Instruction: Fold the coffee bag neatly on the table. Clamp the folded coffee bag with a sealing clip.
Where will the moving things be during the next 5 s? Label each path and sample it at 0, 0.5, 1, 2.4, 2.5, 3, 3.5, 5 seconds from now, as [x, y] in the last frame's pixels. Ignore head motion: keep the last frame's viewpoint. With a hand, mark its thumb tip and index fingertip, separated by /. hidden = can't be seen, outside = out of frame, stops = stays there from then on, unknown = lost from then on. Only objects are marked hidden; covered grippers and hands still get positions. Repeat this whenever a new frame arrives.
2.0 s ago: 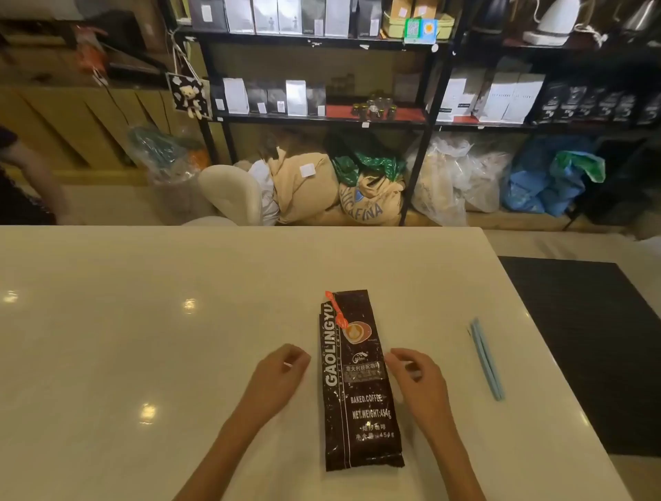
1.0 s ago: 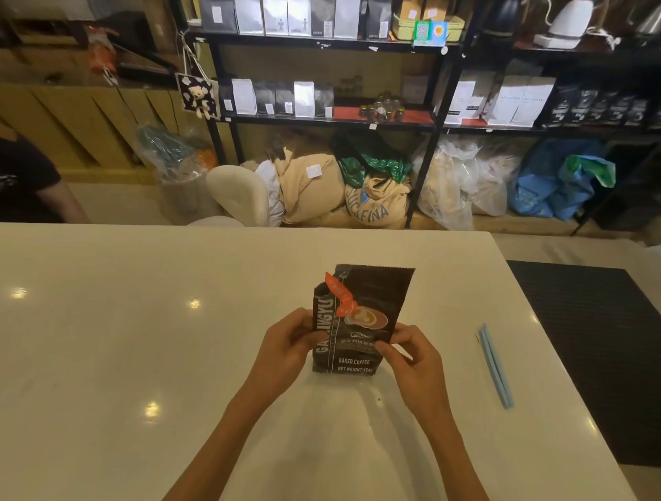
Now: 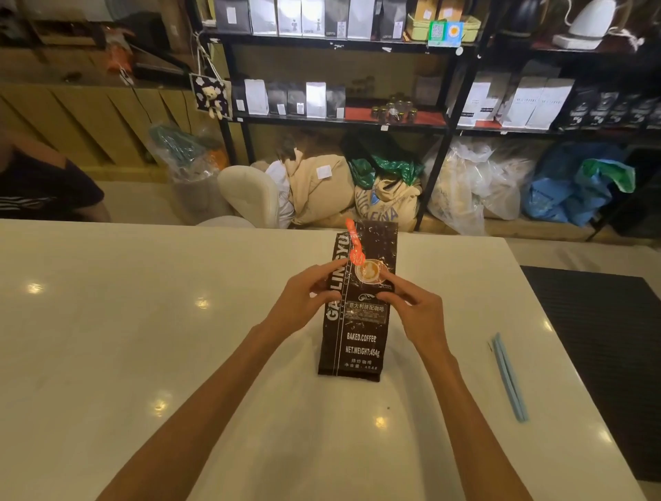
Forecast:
dark brown coffee bag: [357, 315] [354, 324] [350, 340] [363, 363] [363, 363] [357, 359] [358, 362] [355, 365]
light blue sealing clip: [509, 377] [509, 377] [509, 377] [509, 377] [509, 377] [426, 336] [373, 356] [471, 359]
left hand: [338, 293]/[342, 259] [345, 291]/[347, 272] [336, 295]/[338, 300] [343, 334]/[341, 332] [340, 339]/[337, 326] [334, 338]/[350, 336] [343, 339]/[349, 346] [342, 339]/[331, 308]
right hand: [384, 295]/[386, 269] [384, 294]/[384, 279] [359, 298]/[368, 301] [499, 340]/[480, 346] [512, 358]/[521, 357] [424, 347]/[420, 334] [375, 362]/[362, 344] [504, 390]/[492, 380]

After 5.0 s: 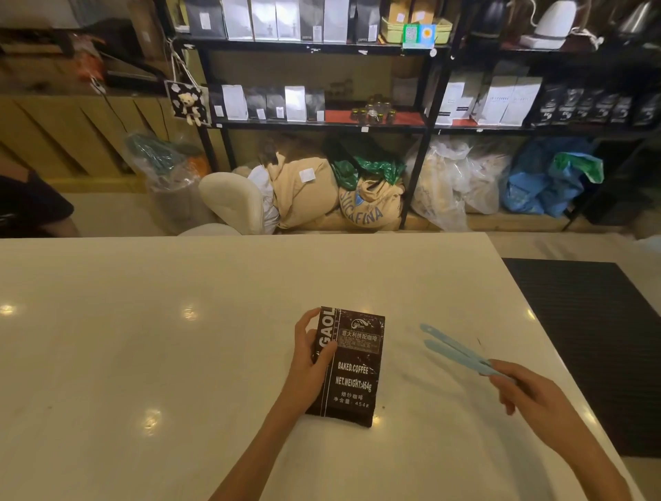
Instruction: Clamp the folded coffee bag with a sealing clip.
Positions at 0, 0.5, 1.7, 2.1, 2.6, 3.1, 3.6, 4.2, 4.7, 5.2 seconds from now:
dark brown coffee bag: [348, 367] [354, 370] [354, 367] [352, 366] [348, 368] [345, 369] [345, 370] [347, 370] [337, 363] [344, 347]
light blue sealing clip: [461, 352] [366, 331] [355, 323] [350, 323] [345, 327] [342, 329] [342, 330] [347, 329] [329, 324] [340, 310]
left hand: [334, 341]/[321, 311] [345, 347]/[315, 308] [346, 341]/[332, 314] [333, 330]/[328, 312] [323, 324]/[327, 325] [316, 320]/[326, 318] [317, 325]/[325, 324] [339, 340]/[333, 328] [311, 332]/[319, 333] [330, 325]/[324, 318]
right hand: [493, 381]/[481, 371] [387, 340]/[390, 315] [358, 330]/[363, 325] [352, 328]/[361, 325] [350, 328]/[358, 325] [348, 330]/[355, 327] [347, 331]/[355, 328] [354, 328]/[360, 326] [343, 339]/[345, 337] [361, 325]/[354, 327]

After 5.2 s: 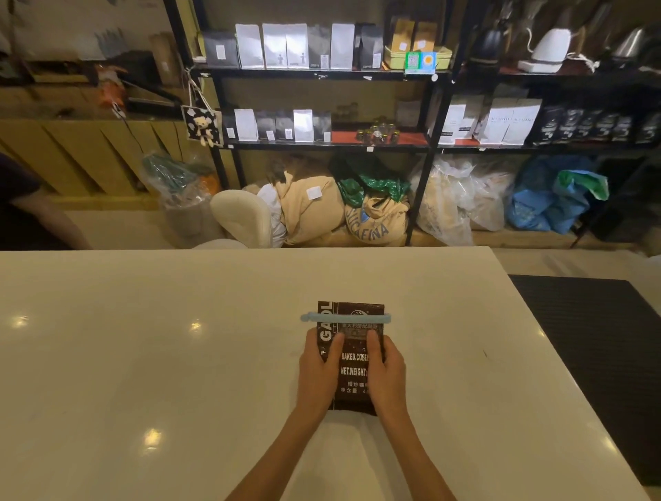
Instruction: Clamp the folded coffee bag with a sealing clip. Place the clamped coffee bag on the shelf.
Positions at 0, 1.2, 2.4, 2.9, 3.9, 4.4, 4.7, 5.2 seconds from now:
dark brown coffee bag: [351, 356] [345, 365] outside outside outside outside [610, 154] [504, 128]
light blue sealing clip: [347, 318] [341, 331] outside outside outside [648, 146] [598, 135] [492, 111]
left hand: [337, 334]/[331, 327] [317, 349]/[332, 357] outside outside outside [657, 161]/[649, 164] [605, 147]/[598, 151] [496, 122]/[492, 127]
right hand: [367, 334]/[361, 337] [380, 350]/[361, 363] outside outside outside outside/[657, 160] [621, 136]/[606, 141] [505, 103]/[496, 101]

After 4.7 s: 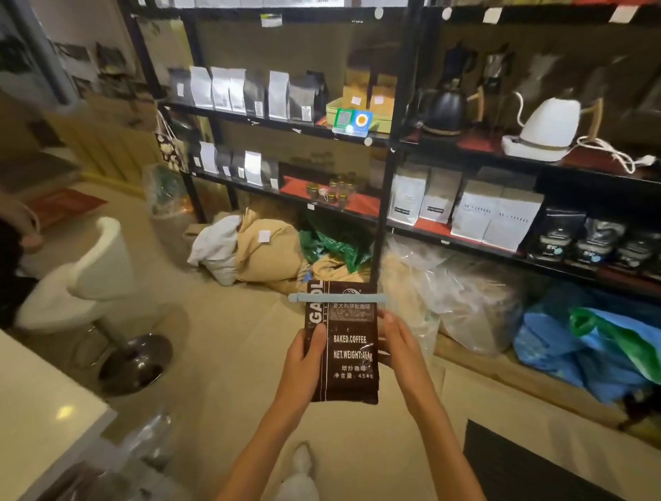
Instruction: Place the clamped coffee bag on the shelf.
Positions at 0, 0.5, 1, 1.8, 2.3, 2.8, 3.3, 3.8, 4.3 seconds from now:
dark brown coffee bag: [342, 342] [290, 235] [281, 192] [269, 163] [286, 161] [283, 168] stops
light blue sealing clip: [337, 297] [286, 206] [281, 173] [271, 155] [288, 156] [285, 164] stops
left hand: [324, 325]/[333, 326] [279, 222]/[288, 227] [273, 182]/[279, 186] [266, 167]/[270, 166] [271, 156]/[275, 155] [272, 161]/[275, 163] stops
right hand: [384, 315]/[368, 312] [301, 200]/[304, 193] [290, 170]/[291, 166] [272, 149]/[274, 149] [290, 155]/[295, 156] [287, 163]/[291, 164] [288, 167]/[292, 167] stops

